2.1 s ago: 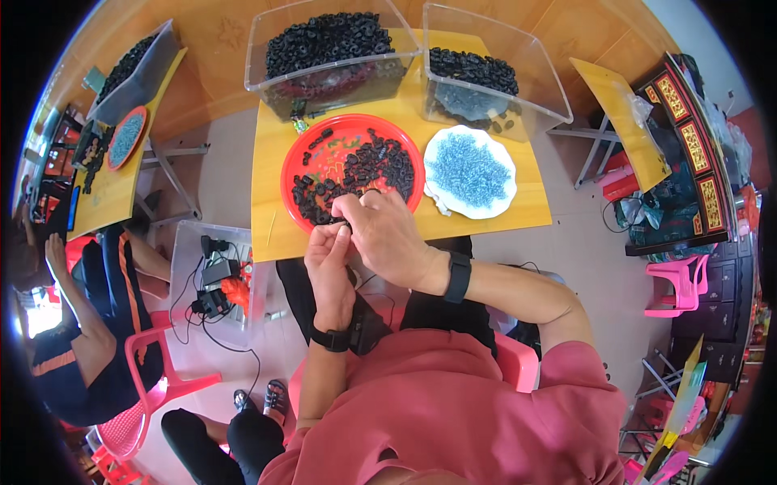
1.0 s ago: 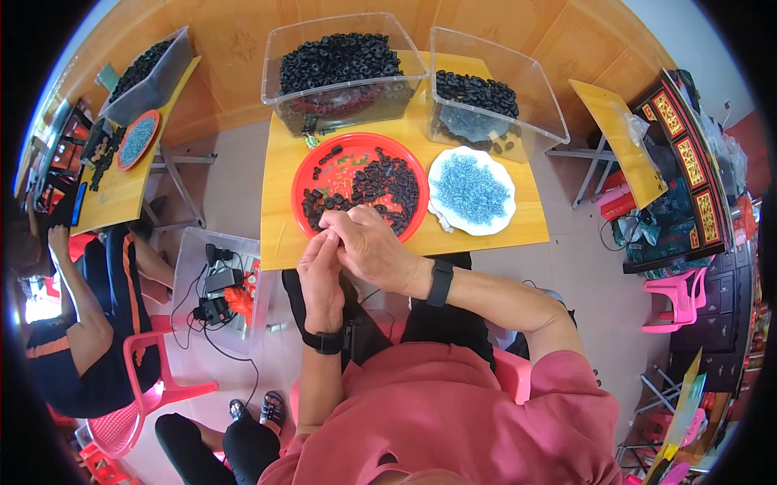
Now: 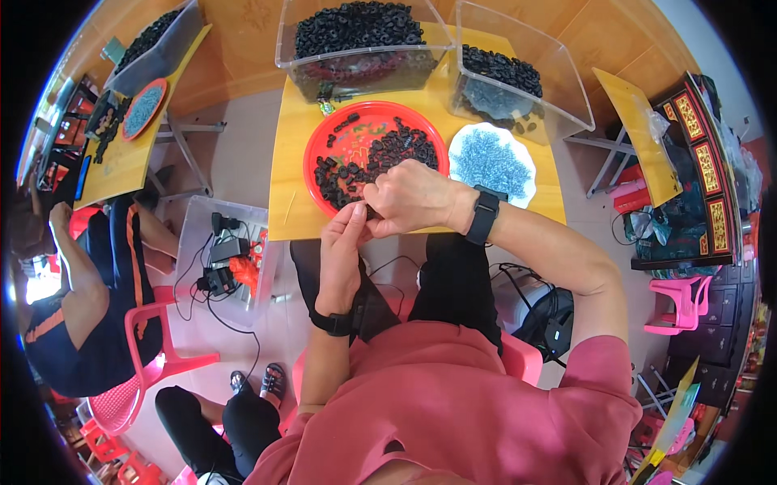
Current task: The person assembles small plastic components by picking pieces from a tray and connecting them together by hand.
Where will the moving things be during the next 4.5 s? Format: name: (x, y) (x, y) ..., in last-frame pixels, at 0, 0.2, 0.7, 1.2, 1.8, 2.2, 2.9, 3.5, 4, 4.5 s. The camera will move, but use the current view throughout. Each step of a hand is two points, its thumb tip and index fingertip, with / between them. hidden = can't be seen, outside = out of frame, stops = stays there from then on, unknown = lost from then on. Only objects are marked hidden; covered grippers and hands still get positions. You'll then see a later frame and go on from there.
small black plastic clip: (368, 210) (370, 213) (391, 204) hidden hidden hidden hidden hidden hidden hidden
left hand: (359, 205)/(376, 203) (361, 208)/(379, 208) (351, 201)/(373, 196) (326, 198)/(339, 191) (329, 199)/(336, 193) (331, 200)/(337, 192) (346, 204)/(350, 189) (350, 206)/(351, 190) (361, 208)/(358, 189) (359, 209)/(358, 194)
right hand: (370, 223)/(390, 199) (369, 229)/(391, 206) (388, 213)/(413, 197) (498, 43)/(517, 56) (356, 169)/(361, 160) (359, 169)/(364, 164) (418, 132)/(416, 129) (412, 141)/(412, 137) (384, 192)/(376, 186) (381, 193)/(367, 173)

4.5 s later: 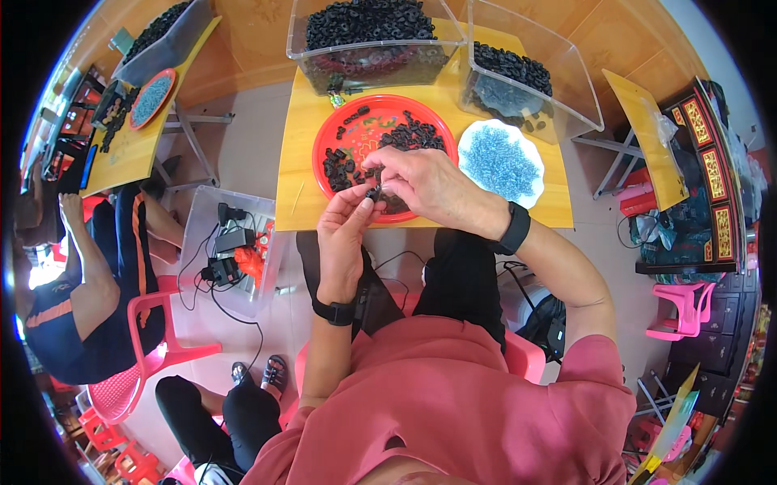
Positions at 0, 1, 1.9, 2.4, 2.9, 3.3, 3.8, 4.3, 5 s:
small black plastic clip: (373, 194) (360, 191) (371, 196) (377, 198) (392, 204) (398, 205) (396, 202) (386, 205) (390, 207)
left hand: (366, 202)/(365, 186) (352, 199)/(353, 182) (360, 201)/(362, 183) (370, 204)/(371, 190) (385, 205)/(388, 197) (396, 209)/(398, 204) (389, 206)/(390, 200) (383, 208)/(383, 202) (383, 209)/(387, 201)
right hand: (389, 186)/(376, 166) (416, 173)/(418, 170) (388, 192)/(381, 187) (389, 196)/(380, 187) (398, 203)/(391, 189) (406, 202)/(404, 184) (405, 197)/(403, 181) (398, 199)/(403, 179) (407, 206)/(413, 186)

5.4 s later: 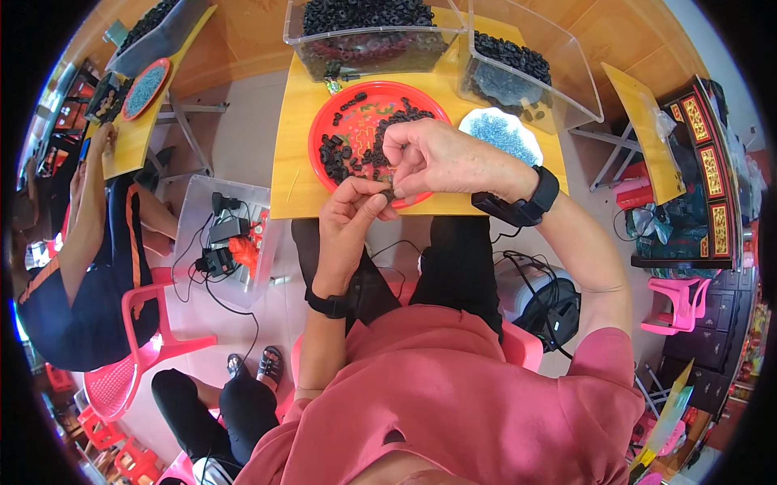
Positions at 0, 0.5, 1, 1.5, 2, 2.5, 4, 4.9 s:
small black plastic clip: (388, 194) (388, 195) (382, 195) (377, 196) (372, 197) (385, 195) hidden hidden
left hand: (383, 197)/(385, 188) (387, 197)/(387, 191) (377, 194)/(378, 190) (369, 192)/(376, 185) (363, 189)/(369, 184) (377, 190)/(387, 193) (350, 182)/(357, 176) (344, 181)/(349, 174)
right hand: (406, 189)/(407, 170) (396, 189)/(402, 166) (388, 200)/(381, 188) (379, 198)/(372, 187) (374, 206)/(385, 179) (383, 209)/(402, 185) (454, 104)/(460, 104) (412, 153)/(413, 139)

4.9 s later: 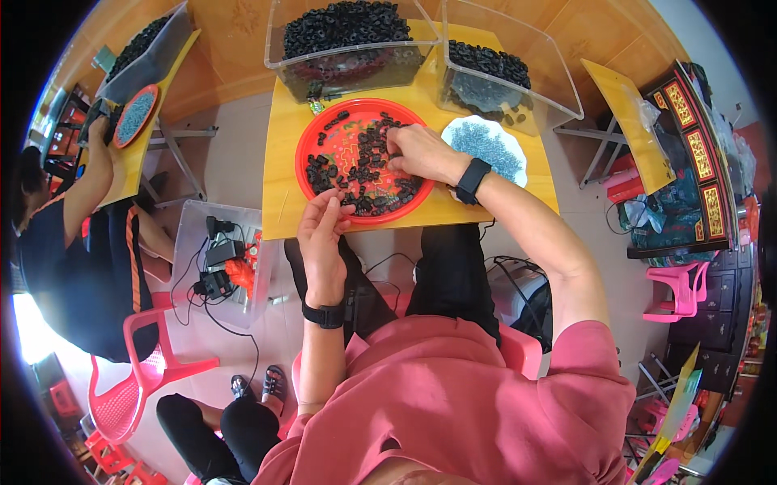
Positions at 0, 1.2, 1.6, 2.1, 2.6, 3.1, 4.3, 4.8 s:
small black plastic clip: hidden (350, 199) (358, 201) (364, 198) (346, 200) (341, 199) (296, 183) hidden
left hand: (332, 199)/(335, 191) (340, 199)/(346, 190) (348, 199)/(357, 194) (357, 198)/(360, 197) (336, 197)/(341, 193) (332, 198)/(336, 190) (272, 199)/(288, 172) unknown
right hand: (396, 166)/(396, 152) (382, 188)/(391, 178) (368, 195)/(363, 186) (373, 195)/(368, 192) (396, 188)/(395, 185) (414, 212)/(414, 211) (448, 262)/(448, 261) (405, 295)/(375, 296)

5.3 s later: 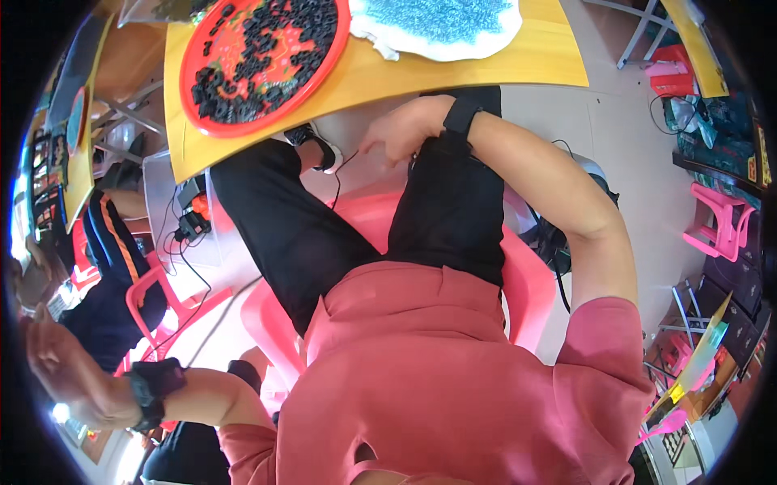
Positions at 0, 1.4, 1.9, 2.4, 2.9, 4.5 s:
right hand: (390, 172)/(369, 154) (289, 79)/(297, 71) (292, 75)/(300, 66) (233, 100)/(229, 97) (223, 111)/(212, 105) (280, 53)/(282, 49)

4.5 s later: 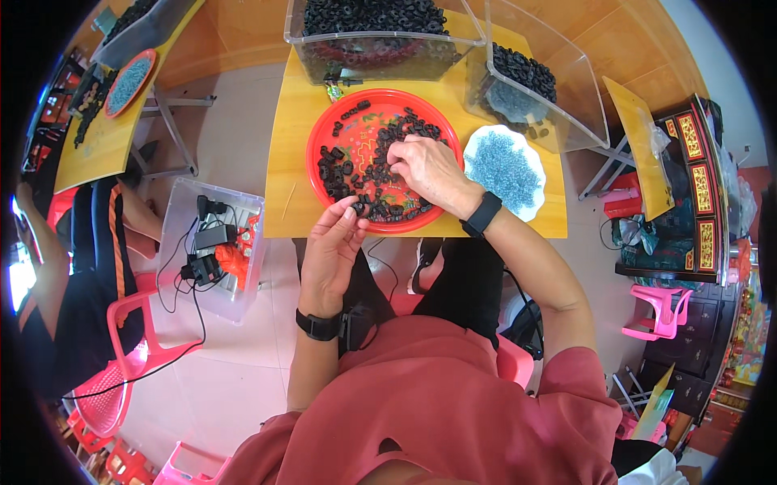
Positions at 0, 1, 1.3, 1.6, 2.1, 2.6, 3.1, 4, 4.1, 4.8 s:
right hand: (399, 169)/(400, 165) (382, 207)/(374, 198) (388, 212)/(387, 193) (388, 213)/(391, 194) (391, 215)/(399, 197) (385, 208)/(390, 192) (369, 220)/(367, 205) (359, 223)/(363, 205) (366, 222)/(369, 200) (375, 234)/(392, 213)

